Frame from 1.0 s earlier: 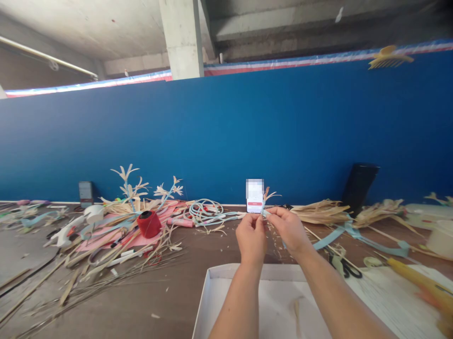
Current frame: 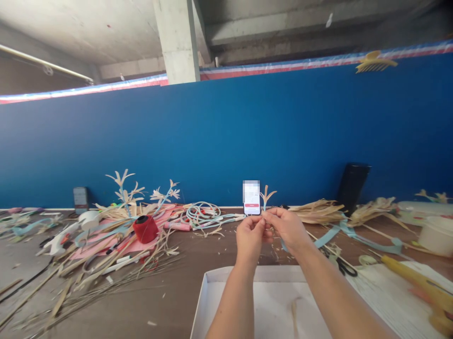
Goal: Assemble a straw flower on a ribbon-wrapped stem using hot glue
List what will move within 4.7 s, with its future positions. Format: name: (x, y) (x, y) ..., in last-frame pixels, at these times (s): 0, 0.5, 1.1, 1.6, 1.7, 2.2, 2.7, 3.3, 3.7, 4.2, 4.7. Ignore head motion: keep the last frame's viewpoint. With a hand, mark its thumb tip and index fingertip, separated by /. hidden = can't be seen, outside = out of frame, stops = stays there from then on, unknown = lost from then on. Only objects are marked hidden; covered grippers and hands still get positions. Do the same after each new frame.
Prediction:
left hand: (266, 218)/(266, 219) (261, 218)/(264, 222) (265, 221)/(267, 223) (259, 216)/(259, 218) (258, 216)/(259, 219) (256, 218)/(258, 219) (254, 219)/(257, 220) (253, 220)/(258, 221) (254, 220)/(258, 222) (252, 220)/(257, 221) (263, 220)/(264, 217)
right hand: (264, 212)/(264, 217) (263, 213)/(262, 218) (262, 215)/(260, 220) (264, 217)/(259, 209) (263, 218)/(258, 212) (259, 216)/(257, 218) (257, 215)/(254, 214) (265, 218)/(257, 216) (263, 217)/(257, 216) (259, 215)/(255, 216) (265, 212)/(263, 213)

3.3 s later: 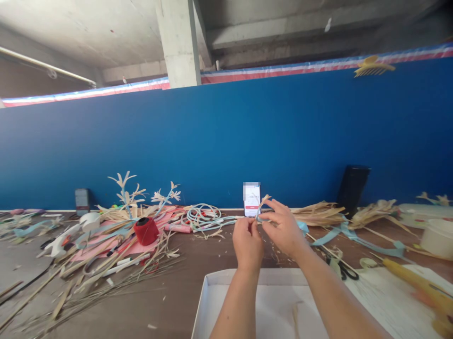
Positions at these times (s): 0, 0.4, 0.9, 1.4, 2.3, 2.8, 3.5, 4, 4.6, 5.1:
left hand: (254, 222)/(258, 223) (254, 223)/(259, 224) (253, 222)/(258, 223) (263, 223)/(264, 220) (261, 221)/(260, 225) (260, 221)/(260, 225) (257, 220)/(259, 223) (258, 220)/(258, 223) (261, 221)/(261, 225) (264, 220)/(267, 225)

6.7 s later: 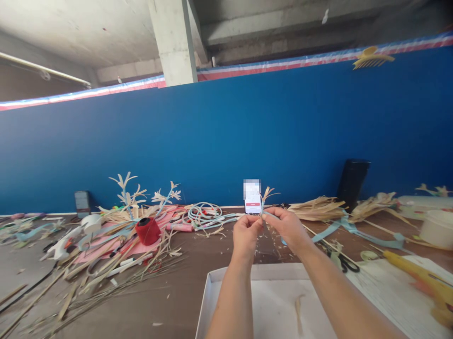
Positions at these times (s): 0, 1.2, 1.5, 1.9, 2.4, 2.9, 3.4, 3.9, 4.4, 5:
straw flower on wire stem: (263, 206) (260, 207) (261, 209) (261, 208) (260, 207) (260, 206) (267, 201) (261, 222) (258, 226) (254, 224)
left hand: (263, 219)/(261, 221) (259, 218)/(259, 220) (260, 219)/(260, 220) (259, 219)/(259, 219) (256, 217)/(259, 218) (254, 216)/(257, 219) (263, 214)/(265, 217) (260, 220)/(266, 220) (260, 221)/(259, 227) (258, 219)/(253, 227)
right hand: (264, 214)/(259, 211) (265, 212)/(260, 216) (266, 216)/(261, 215) (265, 216)/(259, 215) (264, 213)/(260, 214) (257, 212)/(258, 214) (266, 206)/(268, 213) (261, 230)/(269, 235) (261, 232)/(268, 238) (258, 230)/(265, 238)

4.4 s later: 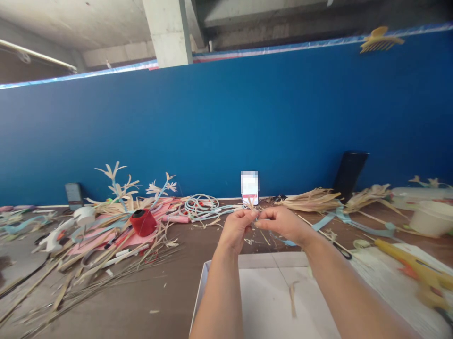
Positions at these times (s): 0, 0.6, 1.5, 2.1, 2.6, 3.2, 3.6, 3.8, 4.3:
right hand: (257, 223)/(265, 228) (255, 221)/(261, 228) (256, 221)/(256, 226) (261, 225)/(264, 231) stops

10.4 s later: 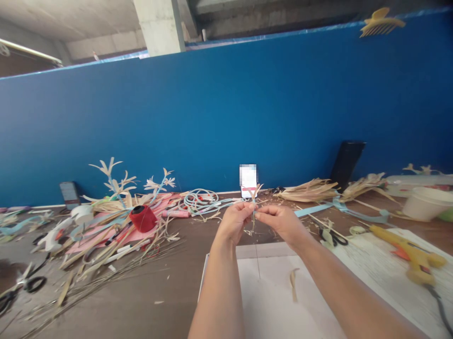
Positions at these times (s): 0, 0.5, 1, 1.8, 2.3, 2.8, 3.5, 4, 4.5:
right hand: (257, 212)/(254, 214) (258, 214)/(254, 216) (258, 214)/(254, 215) (258, 216)/(259, 222) (257, 216)/(257, 223) (257, 213)/(256, 216) stops

